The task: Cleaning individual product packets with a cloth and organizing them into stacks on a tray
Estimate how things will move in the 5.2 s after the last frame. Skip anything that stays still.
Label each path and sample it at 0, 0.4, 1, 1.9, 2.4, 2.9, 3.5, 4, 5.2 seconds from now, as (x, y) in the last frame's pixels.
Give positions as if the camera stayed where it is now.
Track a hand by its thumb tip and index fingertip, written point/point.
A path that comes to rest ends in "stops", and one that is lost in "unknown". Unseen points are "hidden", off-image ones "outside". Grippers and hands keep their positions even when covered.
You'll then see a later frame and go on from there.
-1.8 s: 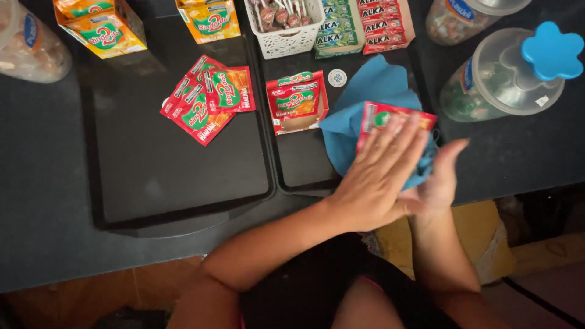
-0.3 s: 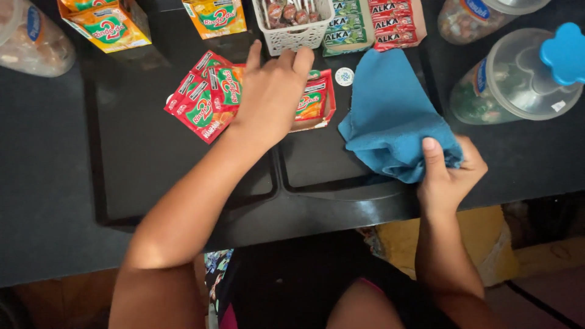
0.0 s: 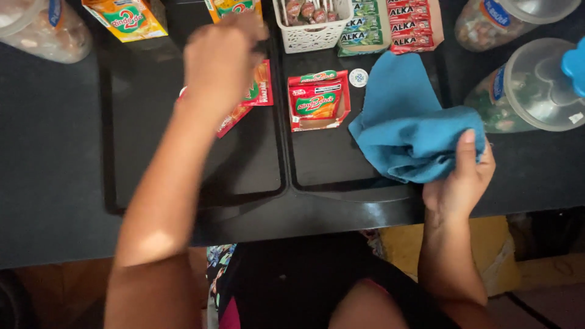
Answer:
blue cloth: (409, 123) (424, 122) (431, 116) (406, 95) (403, 94) (394, 106) (421, 129) (407, 128) (398, 100)
red drink powder packet: (258, 85) (248, 71) (273, 88) (392, 141) (440, 127) (434, 136) (373, 100) (317, 106) (317, 106)
red drink powder packet: (232, 119) (232, 119) (232, 119) (232, 119) (232, 119) (232, 119) (232, 119) (232, 119) (372, 122)
left hand: (253, 69)/(258, 36) (247, 79)/(241, 56) (266, 91)/(263, 68) (401, 143)/(421, 130) (425, 187)/(424, 137) (426, 224)/(444, 151) (357, 109)/(361, 83) (273, 74)/(288, 37) (362, 131)/(389, 124)
right hand: (470, 136)/(462, 123) (513, 151)/(499, 109) (493, 169)/(502, 146) (382, 170)/(418, 105) (448, 136)/(448, 124) (451, 142)/(429, 118) (466, 134)/(479, 126) (449, 137)/(449, 139) (358, 213)/(380, 131)

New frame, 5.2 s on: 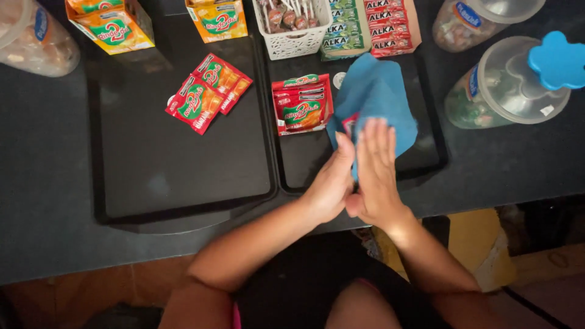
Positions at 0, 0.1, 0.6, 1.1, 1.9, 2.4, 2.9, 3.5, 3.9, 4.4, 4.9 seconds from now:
blue cloth: (377, 102) (378, 101) (374, 108) (375, 113) (393, 125) (384, 127) (394, 118) (387, 123) (396, 121) (382, 102) (374, 102)
red drink powder packet: (350, 124) (366, 130) (392, 144) (415, 133) (352, 103) (309, 99) (300, 97) stops
red drink powder packet: (196, 104) (196, 104) (196, 104) (196, 104) (196, 104) (196, 104) (202, 109) (216, 93) (313, 107) (373, 143) (399, 120)
left hand: (344, 133)/(371, 126) (356, 135)/(384, 126) (387, 160)/(375, 132) (429, 217)/(438, 141) (323, 115)/(335, 98) (289, 95)/(298, 85) (213, 115)/(175, 82) (217, 100)/(210, 89) (330, 129)/(320, 99) (378, 151)/(390, 124) (421, 194)/(422, 127)
right hand: (345, 214)/(362, 133) (352, 213)/(378, 131) (419, 133)/(417, 129) (460, 144)/(413, 119) (434, 130)/(429, 118) (423, 129)/(424, 118) (451, 138)/(461, 118) (448, 138)/(438, 113) (432, 162)/(431, 139) (398, 142)/(422, 86) (441, 134)/(417, 110)

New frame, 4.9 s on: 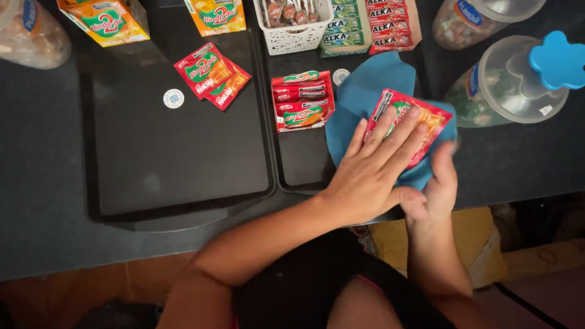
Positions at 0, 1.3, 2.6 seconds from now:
blue cloth: (377, 105) (375, 115) (381, 129)
red drink powder packet: (407, 127) (309, 91) (292, 90)
left hand: (422, 198)/(424, 131) (264, 104)/(287, 88) (297, 121)/(267, 50)
right hand: (442, 138)/(418, 113) (401, 118)/(410, 125) (308, 98)/(318, 86)

